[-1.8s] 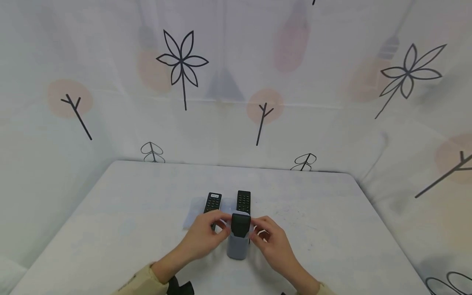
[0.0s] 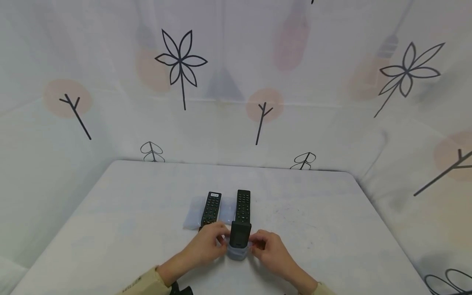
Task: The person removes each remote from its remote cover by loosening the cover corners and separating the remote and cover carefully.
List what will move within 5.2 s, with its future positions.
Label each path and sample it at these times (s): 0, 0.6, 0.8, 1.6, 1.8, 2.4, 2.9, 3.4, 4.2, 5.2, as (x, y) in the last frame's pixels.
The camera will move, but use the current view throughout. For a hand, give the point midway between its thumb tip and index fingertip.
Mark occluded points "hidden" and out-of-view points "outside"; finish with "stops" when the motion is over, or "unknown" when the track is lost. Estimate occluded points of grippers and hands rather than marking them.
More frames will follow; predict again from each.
black remote with red power button: (239, 238) (239, 239) (239, 240) (238, 241) (237, 240) (241, 232) (242, 229) (242, 231) (244, 216) (247, 220)
translucent bluish remote cover: (237, 252) (239, 253) (238, 254) (238, 255) (239, 254) (239, 249) (236, 243) (232, 235) (229, 218) (230, 216)
left hand: (235, 243) (236, 247) (235, 247) (237, 248) (237, 247) (238, 235) (240, 223) (240, 228) (232, 218) (232, 215)
right hand: (255, 247) (254, 249) (254, 248) (243, 237) (243, 232) (248, 222) (251, 220) (255, 224) (267, 211) (267, 219)

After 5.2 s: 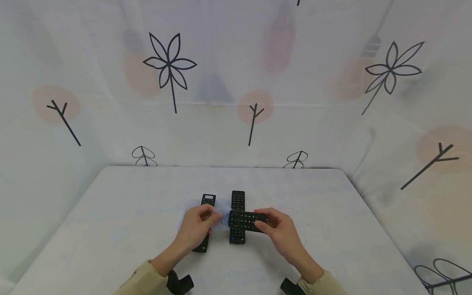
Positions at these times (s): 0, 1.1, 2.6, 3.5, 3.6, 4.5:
black remote with red power button: (242, 220) (251, 220) (262, 221) (276, 224) (277, 224) (280, 228)
translucent bluish remote cover: (224, 217) (222, 216) (221, 216) (219, 209) (219, 208) (230, 205)
left hand: (227, 216) (220, 213) (214, 213) (213, 209) (213, 208) (226, 199)
right hand: (261, 219) (272, 217) (284, 218) (301, 208) stops

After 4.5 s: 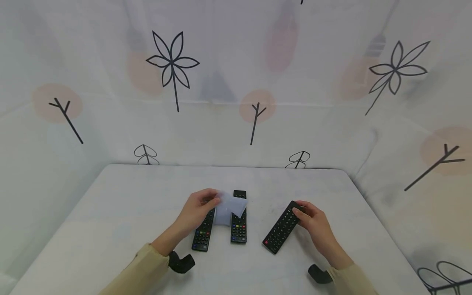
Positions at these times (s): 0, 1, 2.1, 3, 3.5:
translucent bluish remote cover: (232, 204) (259, 216) stops
left hand: (228, 199) (263, 203) (263, 201) stops
right hand: (301, 206) (299, 202) (297, 201) (291, 202) (288, 202)

